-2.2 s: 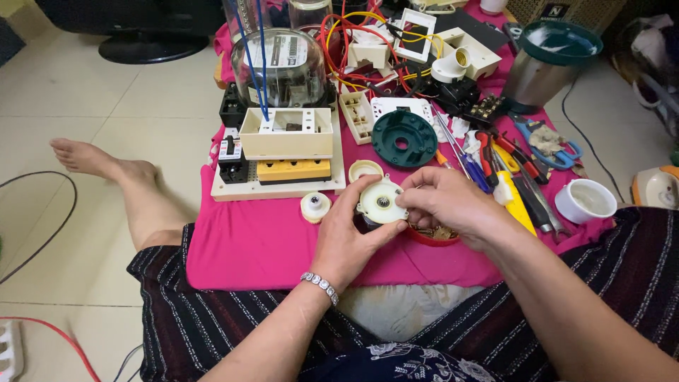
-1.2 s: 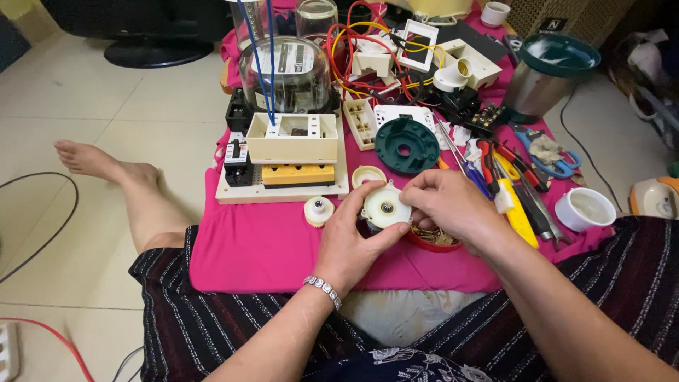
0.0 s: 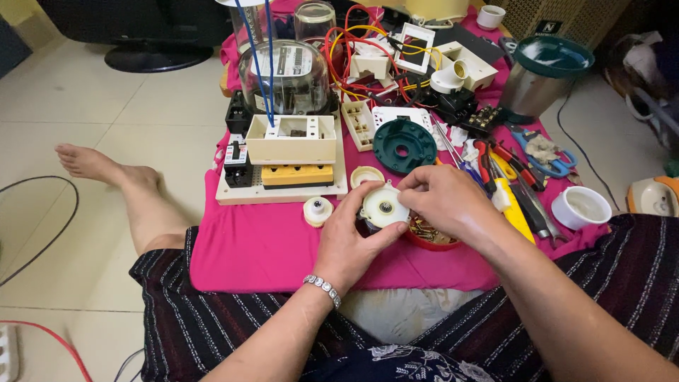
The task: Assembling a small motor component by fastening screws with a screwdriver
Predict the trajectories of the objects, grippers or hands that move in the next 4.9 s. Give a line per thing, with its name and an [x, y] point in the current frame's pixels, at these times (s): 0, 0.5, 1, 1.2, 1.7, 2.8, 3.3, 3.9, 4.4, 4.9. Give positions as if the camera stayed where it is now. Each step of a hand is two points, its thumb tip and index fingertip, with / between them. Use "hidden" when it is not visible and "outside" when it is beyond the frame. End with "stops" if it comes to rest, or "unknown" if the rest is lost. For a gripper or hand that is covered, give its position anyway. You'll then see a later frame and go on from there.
right hand: [407, 200]/[403, 198] [405, 198]/[400, 193] [407, 199]/[402, 193] [406, 200]/[402, 193] [429, 188]/[427, 181] [426, 219]/[417, 215] [428, 211]/[420, 208] [423, 223]/[419, 221] [430, 219]/[423, 216] [430, 218]/[424, 215]

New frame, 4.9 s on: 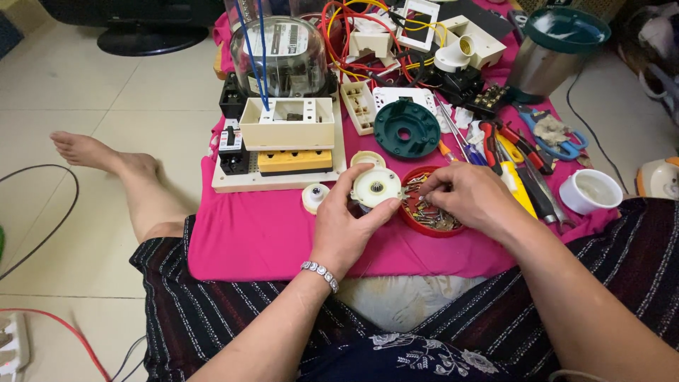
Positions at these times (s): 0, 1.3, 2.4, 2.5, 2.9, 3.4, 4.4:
small metal screw: [422, 198] [407, 190] hidden hidden hidden hidden [371, 200]
right hand: [431, 202]/[425, 199] [418, 198]/[409, 195] [423, 197]/[422, 190] [428, 190]/[424, 183] [388, 197]/[388, 188] [377, 199]/[382, 197] [385, 199]/[381, 202]

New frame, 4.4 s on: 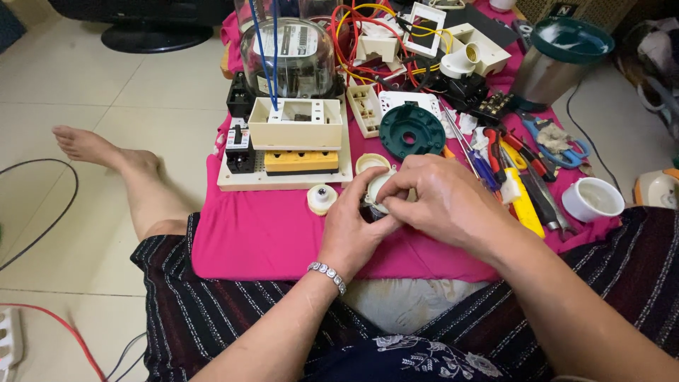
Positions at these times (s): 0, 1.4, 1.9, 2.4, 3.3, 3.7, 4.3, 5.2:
long red-handled screwdriver: hidden hidden hidden [473, 168] [473, 168] [473, 168] [502, 141] [518, 104]
right hand: [392, 202]/[387, 205] [389, 206]/[383, 208] [391, 204]/[384, 201] [482, 172]/[478, 169] [483, 199]/[491, 194] [482, 204]/[497, 187] [514, 130]/[479, 130] [507, 104]/[493, 119]

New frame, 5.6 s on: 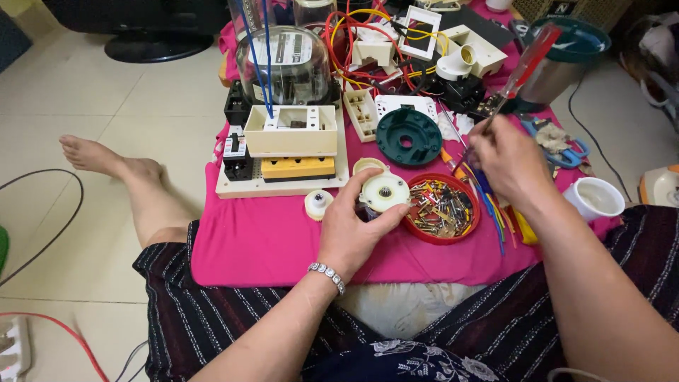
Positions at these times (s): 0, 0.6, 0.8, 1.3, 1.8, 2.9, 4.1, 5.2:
long red-handled screwdriver: [501, 104] [460, 84] [460, 83] [454, 86] [437, 92] [451, 89] [449, 86] [454, 86]
right hand: [474, 143]/[472, 137] [430, 126]/[422, 125] [429, 125]/[424, 127] [426, 129]/[419, 132] [411, 140]/[418, 142] [415, 149]/[425, 146] [413, 151]/[419, 151] [413, 159]/[407, 150]

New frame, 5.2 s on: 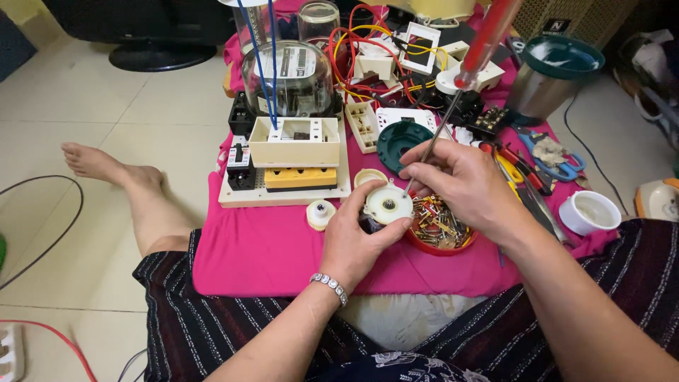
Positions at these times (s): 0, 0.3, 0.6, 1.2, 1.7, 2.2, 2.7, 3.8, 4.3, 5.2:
long red-handled screwdriver: [455, 101] [439, 103] [442, 100] [465, 89] [486, 89] [466, 102] [444, 108] [432, 97] [443, 97] [457, 102]
right hand: [415, 172]/[409, 162] [406, 173]/[407, 165] [406, 174]/[406, 157] [449, 88]/[428, 79] [471, 83]/[455, 84] [448, 99]/[436, 98] [422, 114]/[410, 117] [426, 92]/[422, 66] [434, 89]/[430, 57] [446, 92]/[442, 78]

